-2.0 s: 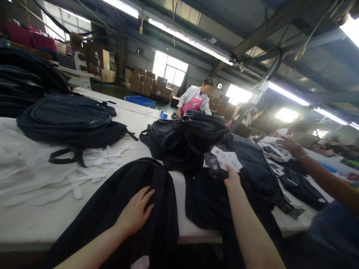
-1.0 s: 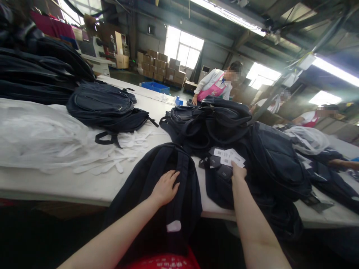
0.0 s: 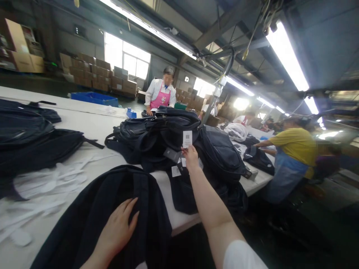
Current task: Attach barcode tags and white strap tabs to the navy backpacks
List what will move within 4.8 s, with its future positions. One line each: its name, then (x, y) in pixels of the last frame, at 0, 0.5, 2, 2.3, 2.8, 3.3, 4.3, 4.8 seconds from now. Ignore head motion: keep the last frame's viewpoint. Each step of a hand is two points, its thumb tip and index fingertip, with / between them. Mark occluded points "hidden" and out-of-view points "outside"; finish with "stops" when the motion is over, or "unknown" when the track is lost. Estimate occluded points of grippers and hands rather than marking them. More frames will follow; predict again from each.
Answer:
black and white hang tag set: (181, 148) (173, 162) (149, 226) (148, 209) (129, 260) outside outside outside
left hand: (136, 212)/(136, 199) (141, 202)/(138, 186) (148, 257)/(151, 228) (144, 252)/(147, 238) (135, 258)/(136, 251) (129, 257)/(137, 250) outside/(125, 261) outside/(141, 260)
right hand: (188, 146)/(184, 145) (182, 155)/(176, 154) (151, 192)/(150, 197) (154, 192)/(153, 197) (150, 213)/(151, 207) (142, 243)/(139, 251) (162, 206)/(159, 203) (149, 211)/(147, 196)

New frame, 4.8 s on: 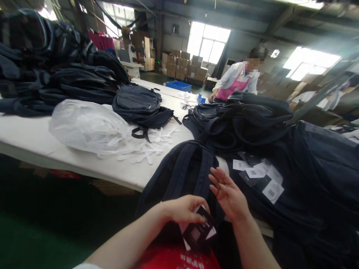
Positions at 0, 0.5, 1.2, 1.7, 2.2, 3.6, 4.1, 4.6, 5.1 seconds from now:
black and white hang tag set: (198, 229) (204, 208) (190, 155) (202, 161) (200, 166) (186, 174) (179, 185) (189, 197) (187, 208)
navy backpack with white strap tabs: (182, 185) (182, 185) (191, 186) (192, 190) (196, 213) (192, 189) (196, 180) (198, 211) (199, 230)
left hand: (205, 222)/(207, 214) (212, 200)/(210, 191) (195, 151)/(194, 148) (199, 159)/(202, 161) (206, 164)/(205, 162) (197, 158)/(197, 160) (194, 164)/(193, 167) (209, 166)/(207, 168) (211, 178)/(206, 180)
right hand: (222, 184)/(219, 172) (217, 184)/(221, 170) (200, 143)/(202, 142) (209, 147)/(208, 150) (221, 152)/(214, 149) (206, 147)/(202, 144) (207, 143)/(208, 144) (219, 155)/(214, 156) (214, 179)/(208, 169)

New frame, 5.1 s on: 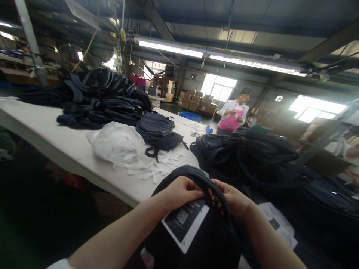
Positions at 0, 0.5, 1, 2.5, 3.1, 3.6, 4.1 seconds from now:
black and white hang tag set: (186, 221) (183, 215) (185, 199) (211, 178) (236, 167) hidden hidden
navy backpack with white strap tabs: (194, 232) (191, 232) (176, 242) (176, 242) (184, 222) (184, 225) (184, 222)
left hand: (208, 195)/(205, 199) (204, 191)/(201, 194) (205, 174)/(202, 174) (202, 184)/(199, 158) (202, 190)/(204, 190) (181, 203)/(185, 191) (165, 208)/(159, 188)
right hand: (212, 199)/(208, 191) (205, 198)/(204, 195) (217, 180)/(213, 181) (214, 180)/(207, 174) (236, 167)/(240, 164) (227, 176)/(231, 178) (209, 206)/(215, 203)

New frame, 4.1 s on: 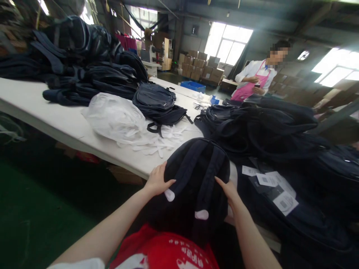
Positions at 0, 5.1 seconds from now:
navy backpack with white strap tabs: (191, 191) (179, 160)
left hand: (173, 181)/(165, 164) (214, 155)/(225, 167)
right hand: (215, 178)/(220, 175) (247, 152)/(246, 150)

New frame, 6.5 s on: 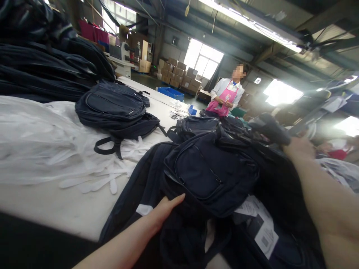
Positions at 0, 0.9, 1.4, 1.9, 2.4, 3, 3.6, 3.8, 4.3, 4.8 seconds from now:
navy backpack with grey-blue straps: (209, 176) (208, 181) (201, 194) (188, 216) (172, 220) (170, 235) (165, 207) (169, 208) (172, 210) (171, 198)
navy backpack: (269, 161) (288, 176) stops
left hand: (183, 195)/(185, 192) (181, 199)/(191, 205) (131, 202)/(138, 176) (80, 260)/(111, 207) (118, 220)/(120, 219) (122, 258)/(131, 225) (116, 219)/(114, 204) (128, 258)/(142, 218) (156, 230)/(163, 220) (130, 250)/(144, 230)
right hand: (279, 145)/(286, 144) (219, 204)/(206, 188) unknown

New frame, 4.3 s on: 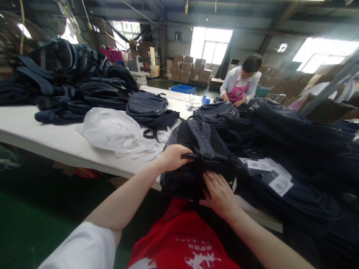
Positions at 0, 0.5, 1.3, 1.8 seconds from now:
navy backpack with grey-blue straps: (199, 153) (198, 154) (208, 150) (204, 160)
left hand: (192, 160)/(194, 157) (179, 179)/(184, 171) (182, 158)/(181, 160) (182, 163)/(189, 158)
right hand: (207, 189)/(201, 176) (204, 191)/(200, 182) (236, 174)/(233, 155) (231, 171)/(230, 174)

